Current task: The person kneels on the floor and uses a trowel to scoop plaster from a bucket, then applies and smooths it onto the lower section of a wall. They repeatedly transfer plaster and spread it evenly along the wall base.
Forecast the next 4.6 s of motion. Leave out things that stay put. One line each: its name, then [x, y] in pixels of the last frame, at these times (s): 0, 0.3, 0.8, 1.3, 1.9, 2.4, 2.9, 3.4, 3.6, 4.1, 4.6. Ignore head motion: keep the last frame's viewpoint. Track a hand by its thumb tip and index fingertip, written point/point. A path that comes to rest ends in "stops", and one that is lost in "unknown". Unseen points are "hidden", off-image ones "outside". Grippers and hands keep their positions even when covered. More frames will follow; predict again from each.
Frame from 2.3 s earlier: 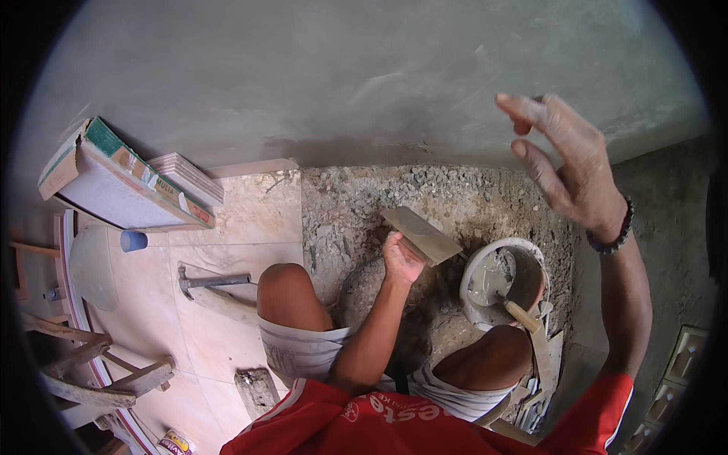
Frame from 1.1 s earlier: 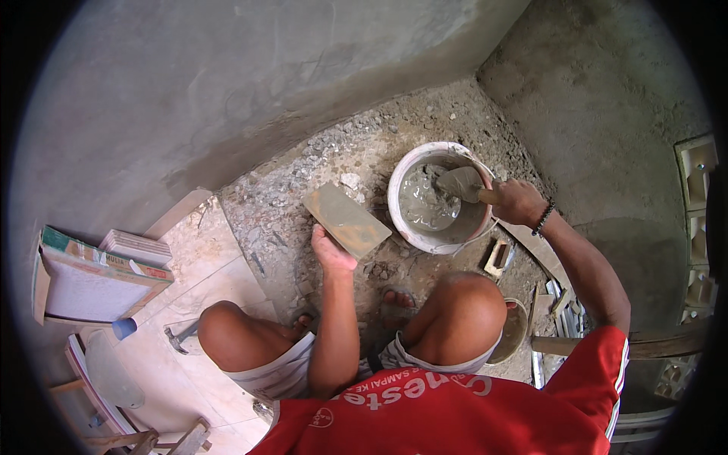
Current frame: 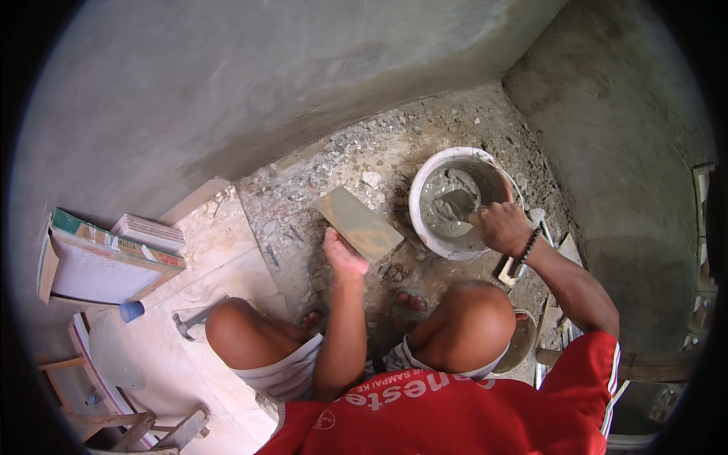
rectangular plastering float: [358, 224] [362, 225] [379, 223] [424, 218] [489, 214] [482, 220] [437, 197] [402, 180] [383, 163] [362, 138] [330, 132]
metal trowel with wooden handle: [466, 210] [464, 218] [472, 226] [497, 227] [515, 210] [506, 226] [505, 220] [484, 207] [472, 200] stops
left hand: [335, 225]/[345, 210] [338, 226]/[349, 210] [352, 216]/[367, 202] [401, 199]/[421, 195] [471, 182]/[497, 191] [470, 185]/[490, 184] [407, 176]/[438, 171] [374, 176]/[393, 156] [354, 166]/[371, 143] [356, 163]/[350, 146] [328, 159]/[315, 145]
right hand: [485, 226]/[485, 226] [476, 234]/[481, 230] [498, 241]/[495, 239] [526, 265]/[521, 260] [501, 252]/[518, 232] [499, 249]/[511, 227] [520, 269]/[524, 245] [459, 239]/[458, 201] [414, 204]/[420, 170] [405, 135]/[396, 121] [364, 127]/[339, 116]

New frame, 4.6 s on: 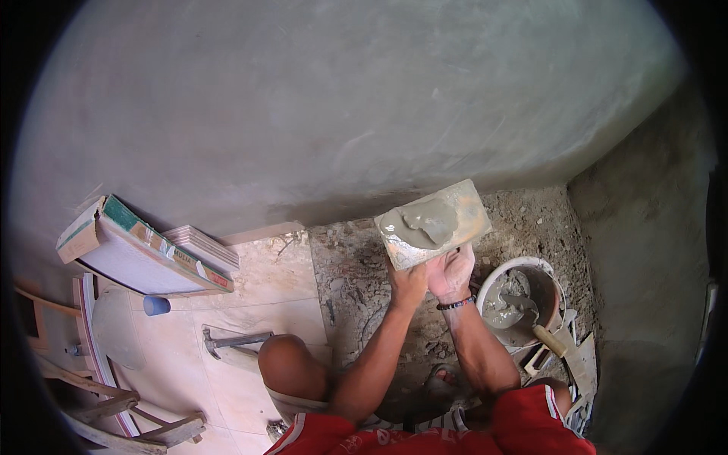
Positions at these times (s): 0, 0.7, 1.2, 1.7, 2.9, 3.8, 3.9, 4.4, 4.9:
rectangular plastering float: [432, 224] [421, 237] [413, 243] [393, 230] [391, 221] [400, 201] [419, 211] [394, 231] [389, 222]
left hand: [424, 249]/[415, 232] [408, 257]/[403, 245] [341, 255]/[313, 231] [155, 23]/outside [177, 36]/outside [190, 29]/outside [188, 30]/outside [179, 31]/outside [188, 32]/outside
right hand: [464, 229]/[444, 211] [455, 238]/[442, 220] [443, 240]/[433, 226] [419, 226]/[412, 217] [424, 221]/[410, 211] [445, 200]/[428, 188] [457, 210]/[444, 197] [424, 226]/[414, 216] [419, 217]/[408, 206]

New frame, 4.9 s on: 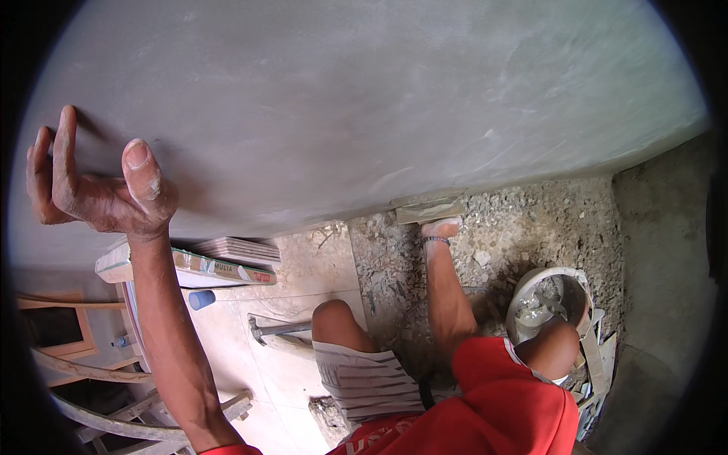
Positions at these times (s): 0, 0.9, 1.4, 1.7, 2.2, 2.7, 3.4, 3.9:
rectangular plastering float: [430, 212] [465, 237] [444, 211] [442, 206] [457, 194] [448, 225] [439, 208] [481, 214]
left hand: [143, 131]/[75, 105] [141, 118]/[85, 95] [125, 128]/[72, 117] [127, 131]/[71, 112] [124, 122]/[77, 114] [100, 138]/[74, 125] [96, 142]/[79, 126] [93, 142]/[67, 137]
right hand: [460, 207]/[449, 194] [495, 237]/[487, 224] [473, 211]/[463, 198] [472, 206]/[460, 194] [501, 195]/[486, 182] [479, 222]/[468, 210] [471, 206]/[460, 192] [514, 217]/[504, 200]

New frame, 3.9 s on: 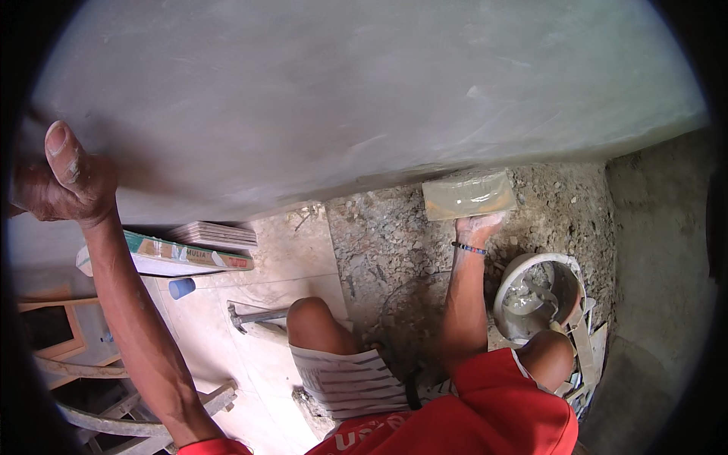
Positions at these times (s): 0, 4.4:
rectangular plastering float: [469, 195] [460, 175]
right hand: [503, 198]/[493, 181] [501, 176]/[488, 161]

